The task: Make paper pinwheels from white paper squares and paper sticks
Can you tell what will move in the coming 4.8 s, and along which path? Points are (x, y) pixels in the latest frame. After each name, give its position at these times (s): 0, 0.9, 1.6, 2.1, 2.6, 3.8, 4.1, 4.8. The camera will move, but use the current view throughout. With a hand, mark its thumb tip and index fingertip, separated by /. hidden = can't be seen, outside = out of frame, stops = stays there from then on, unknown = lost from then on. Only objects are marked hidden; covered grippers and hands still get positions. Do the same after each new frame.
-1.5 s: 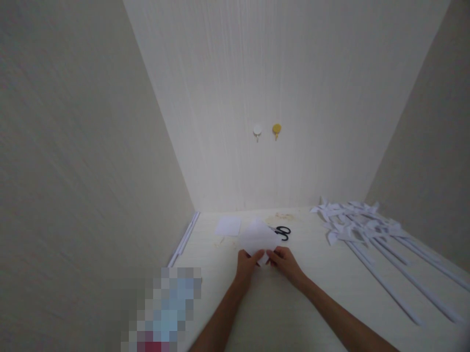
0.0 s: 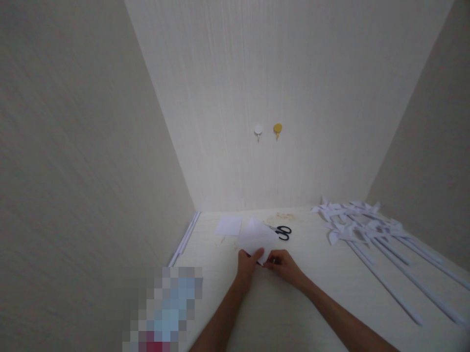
white paper square with diagonal cuts: (257, 241) (258, 240) (254, 239) (264, 246) (264, 247) (265, 252) stops
left hand: (262, 249)/(259, 255) (264, 250)/(262, 255) (251, 242)/(251, 241) (267, 252)/(263, 248) (260, 247)/(252, 245) (266, 250)/(262, 248) stops
right hand: (264, 264)/(265, 268) (263, 263)/(266, 268) (268, 251)/(271, 256) (281, 239)/(282, 242) (282, 244)/(280, 243) (271, 250)/(274, 253) stops

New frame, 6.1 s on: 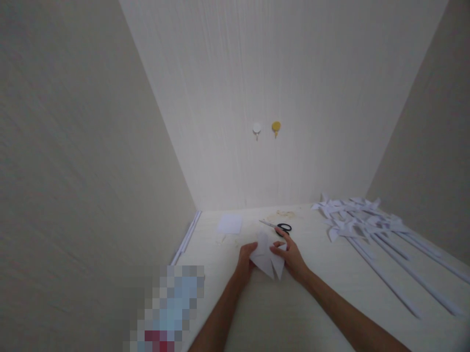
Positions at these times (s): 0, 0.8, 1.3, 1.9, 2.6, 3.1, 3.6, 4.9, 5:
white paper square with diagonal cuts: (267, 254) (264, 262) (262, 259) (258, 252) (260, 255) stops
left hand: (256, 243)/(258, 245) (263, 263)/(264, 259) unknown
right hand: (271, 247)/(276, 229) (267, 255)/(272, 229) (267, 253)/(269, 228) (271, 257)/(264, 255) (265, 254)/(265, 258) stops

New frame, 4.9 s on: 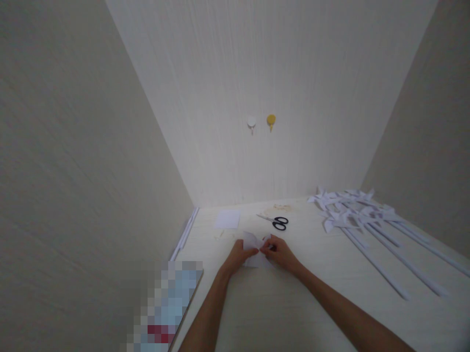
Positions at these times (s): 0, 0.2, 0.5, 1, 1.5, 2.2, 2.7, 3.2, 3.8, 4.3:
white paper square with diagonal cuts: (258, 249) (258, 249) (257, 251) (261, 252) (262, 253) (263, 255) (264, 257) (264, 259) (257, 242) (258, 242)
right hand: (261, 249)/(264, 253) (261, 249)/(263, 253) (261, 250)/(263, 253) (263, 247)/(271, 235) (264, 251)/(269, 228) (263, 252)/(268, 229) (267, 256)/(265, 230) (265, 258)/(263, 233) (269, 239)/(266, 239) (263, 247)/(264, 249)

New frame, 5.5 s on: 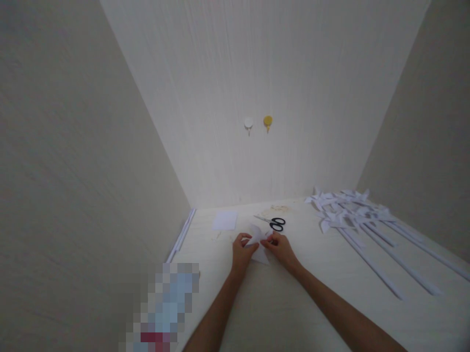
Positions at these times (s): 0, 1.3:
right hand: (262, 241)/(266, 245) (262, 247)/(270, 228)

